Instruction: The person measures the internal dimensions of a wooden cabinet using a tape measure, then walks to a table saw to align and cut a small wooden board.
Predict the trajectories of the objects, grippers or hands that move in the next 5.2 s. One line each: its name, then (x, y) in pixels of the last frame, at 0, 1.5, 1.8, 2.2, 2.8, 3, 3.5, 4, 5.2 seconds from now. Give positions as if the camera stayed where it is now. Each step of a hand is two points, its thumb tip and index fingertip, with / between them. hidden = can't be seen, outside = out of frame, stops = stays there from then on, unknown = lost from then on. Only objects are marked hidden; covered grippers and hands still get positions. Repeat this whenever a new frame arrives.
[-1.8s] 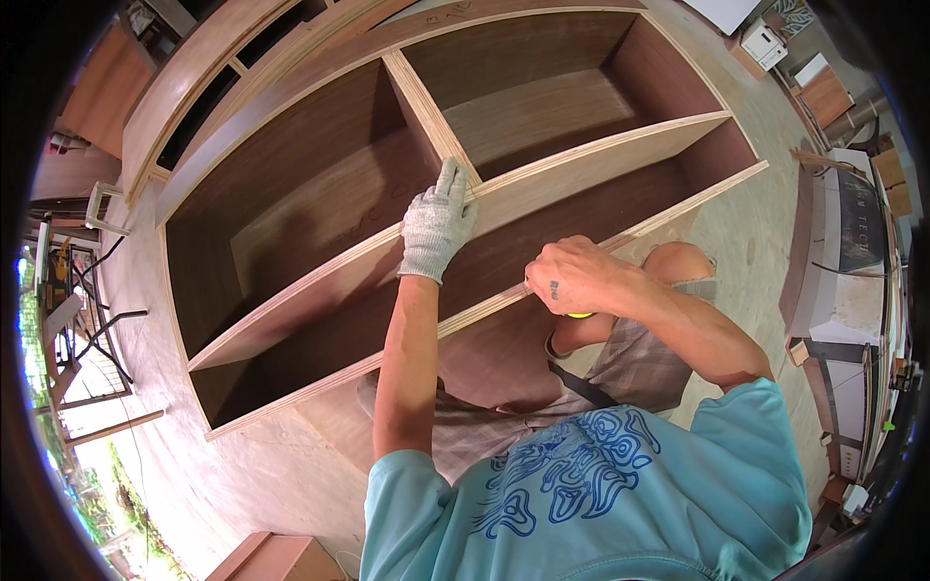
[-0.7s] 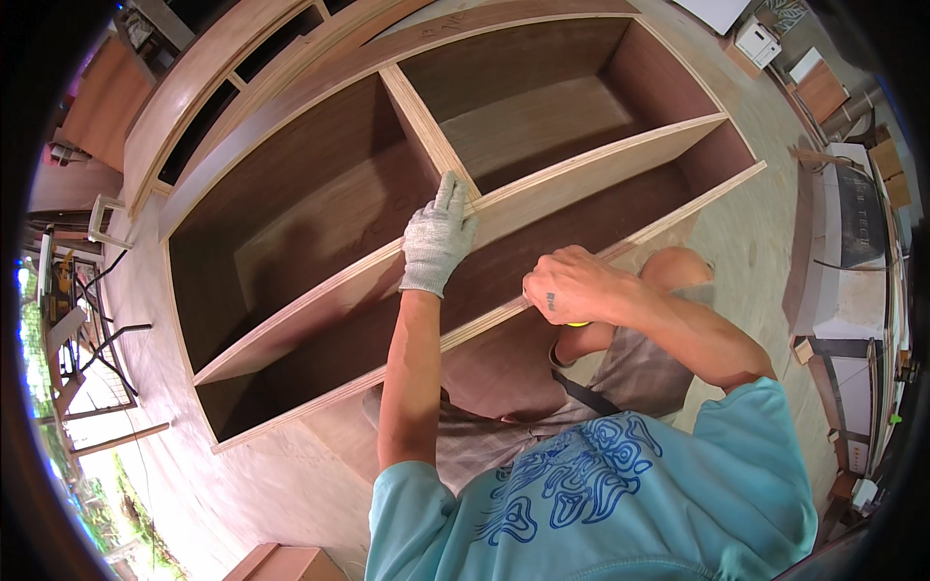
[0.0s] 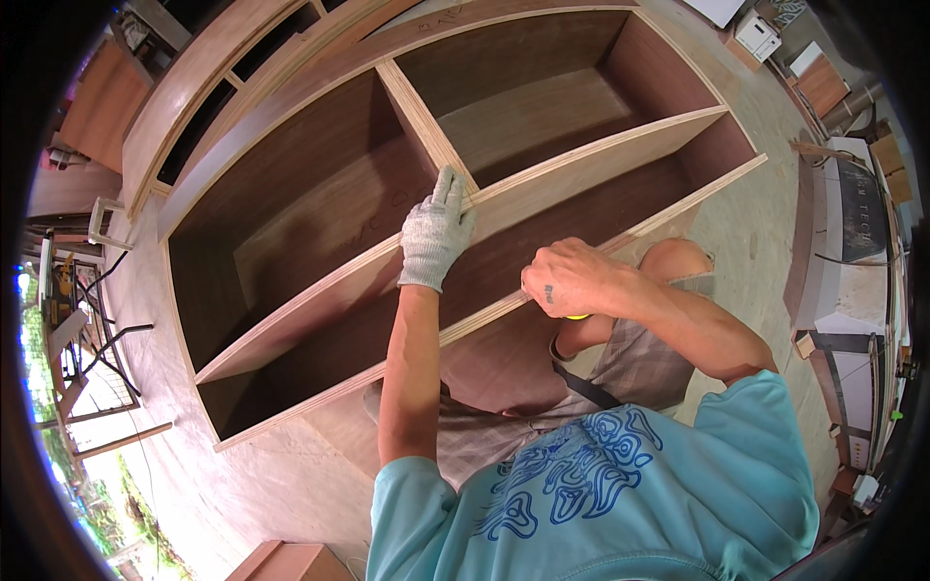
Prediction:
yellow and black tape measure: (577, 315) hidden (544, 397) (689, 339) (678, 343) (561, 412) (276, 520) (276, 402) (67, 363)
left hand: (470, 213)/(459, 179) (467, 228)/(454, 188) (461, 218)/(454, 179) (382, 358)/(370, 321) outside outside outside outside (150, 483)/(161, 485)
right hand: (549, 290)/(554, 290) (558, 407)/(552, 399) (536, 359)/(545, 368) (709, 288)/(705, 308) (645, 314)/(640, 328) (423, 441)/(453, 414) (189, 529)/(219, 498) (220, 396)/(232, 414) (58, 379)/(60, 361)

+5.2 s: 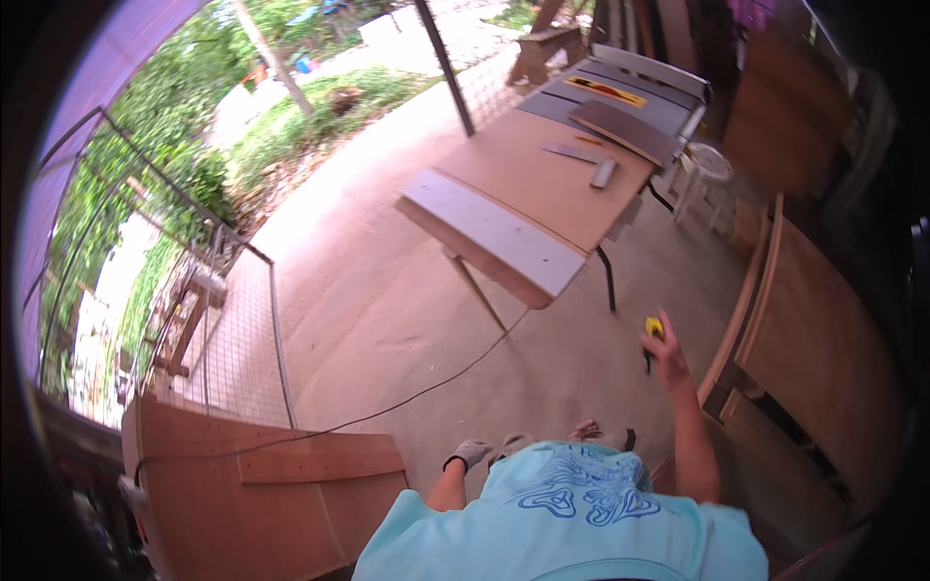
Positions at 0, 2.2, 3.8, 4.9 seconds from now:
yellow and black tape measure: (654, 330) (549, 210) stops
silver table saw rip fence: (650, 70) (650, 70) (643, 114) (650, 100)
left hand: (493, 446)/(489, 446) (711, 37)/(708, 1) (586, 211)/(560, 210) (655, 153)/(629, 151)
right hand: (646, 341)/(659, 314) (747, 37)/(744, 30) (698, 152)/(694, 156) (714, 142)/(708, 146)

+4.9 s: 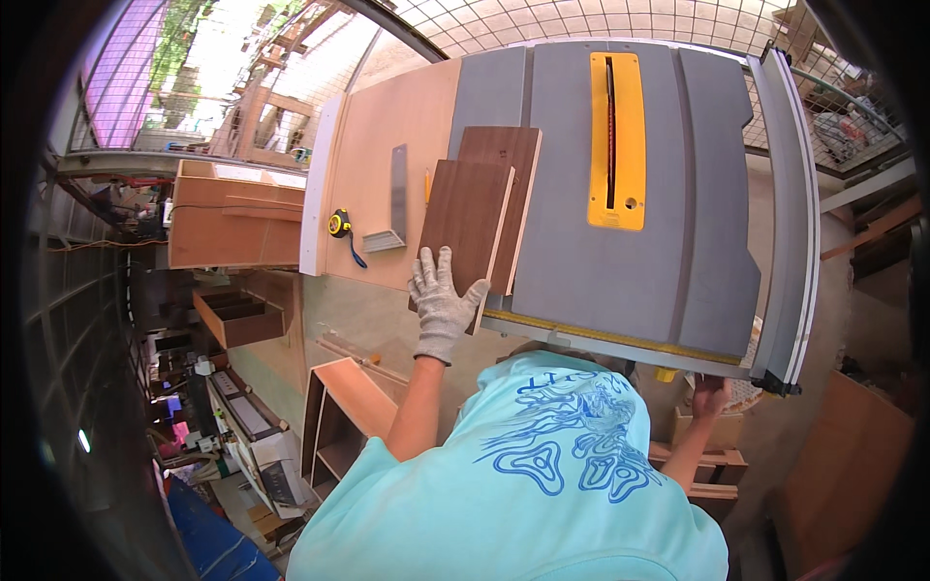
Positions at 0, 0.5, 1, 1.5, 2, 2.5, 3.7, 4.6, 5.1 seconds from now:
small plywood board with a light face: (464, 232) (482, 239) (481, 228) (579, 336) (639, 385) (654, 398) (678, 408) (621, 431) (619, 421)
left hand: (487, 282)/(444, 247) (434, 268)/(426, 255) (435, 280)/(452, 273) (541, 305)/(537, 284) (600, 333)/(621, 332) (625, 340)/(651, 351) (646, 360)/(676, 347) (630, 358)/(654, 339) (612, 350)/(637, 303)
right hand: (735, 372)/(727, 360) (551, 311)/(546, 303) (538, 263)/(531, 259) (648, 344)/(658, 284) (682, 403)/(726, 353) (710, 411)/(743, 371) (691, 426)/(727, 412) outside/(672, 508) (597, 559)/(650, 537)

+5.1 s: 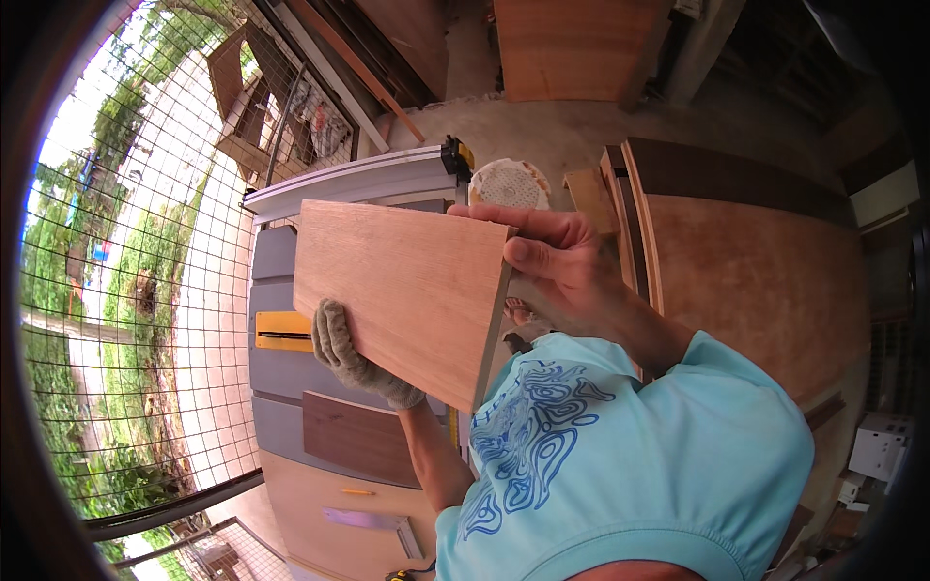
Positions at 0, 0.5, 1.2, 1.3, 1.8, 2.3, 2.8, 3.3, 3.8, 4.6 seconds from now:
small plywood board with a light face: (407, 295) (390, 268) (447, 268) (443, 275) (463, 281) (425, 296) (404, 303) stops
left hand: (384, 319)/(338, 308) (362, 327)/(347, 311) (420, 333)/(389, 320) (418, 335)/(390, 322) (432, 329)/(405, 325) (412, 325)/(382, 343) (412, 325)/(379, 341) (408, 328)/(376, 338) stops
right hand: (508, 242)/(472, 211) (477, 248)/(465, 234) (521, 239)/(507, 227) (523, 240)/(510, 227) (520, 248)/(505, 234) (462, 254)/(449, 244) (455, 285)/(421, 259) (449, 289)/(421, 255) (440, 287)/(419, 252) (441, 286)/(423, 248)

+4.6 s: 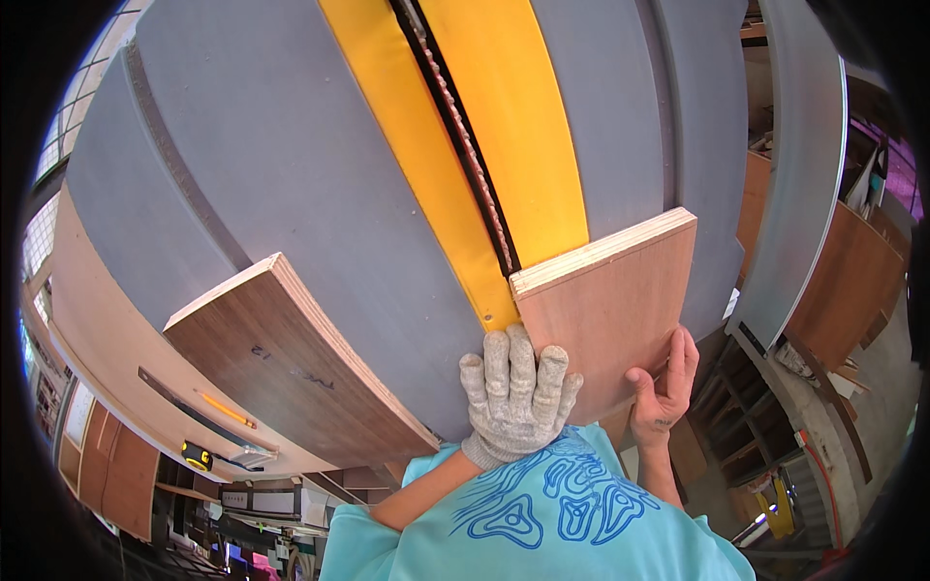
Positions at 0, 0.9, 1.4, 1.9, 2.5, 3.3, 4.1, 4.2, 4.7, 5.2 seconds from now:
small plywood board with a light face: (603, 312) (603, 311) (601, 308) (599, 307) (598, 309) (588, 294) (580, 288) (583, 285) (583, 300) (582, 284)
silver table saw rip fence: (804, 167) (804, 167) (804, 167) (804, 167) (804, 167) (804, 167) (804, 167) (804, 167) (804, 167) (789, 194)
left hand: (575, 380)/(554, 343) (576, 381)/(552, 343) (576, 380)/(552, 340) (572, 377)/(549, 338) (571, 381)/(547, 340) (560, 371)/(539, 333) (558, 365)/(532, 321) (559, 366)/(532, 322) (553, 354)/(517, 310) (480, 358)/(426, 338)
right hand: (627, 373)/(676, 329) (628, 371)/(674, 329) (628, 369)/(673, 327) (627, 366)/(673, 325) (626, 368)/(671, 328) (629, 364)/(676, 326) (627, 355)/(673, 323) (633, 355)/(677, 325) (681, 329)/(675, 315) (625, 327)/(586, 323)

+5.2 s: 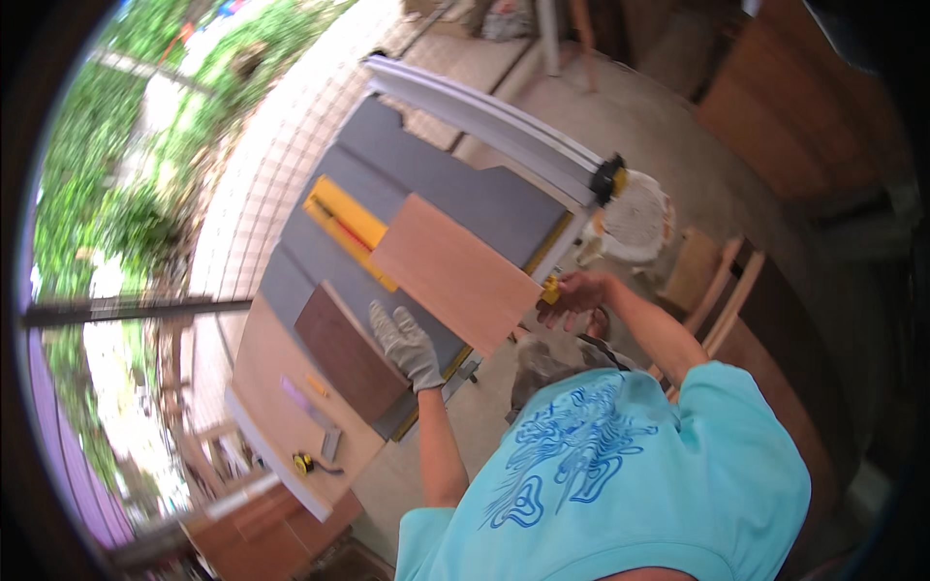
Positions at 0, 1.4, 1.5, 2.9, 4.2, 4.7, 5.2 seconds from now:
silver table saw rip fence: (487, 123) (470, 142) (465, 145) (460, 169) (445, 173) (435, 182) (442, 180)
left hand: (395, 317)/(371, 313) (468, 299)/(446, 273) (469, 299)/(447, 273) (452, 304)/(439, 281) stops
right hand: (555, 290)/(535, 310) (564, 313)/(576, 289) (564, 311)/(577, 283) (547, 306)/(552, 311) stops

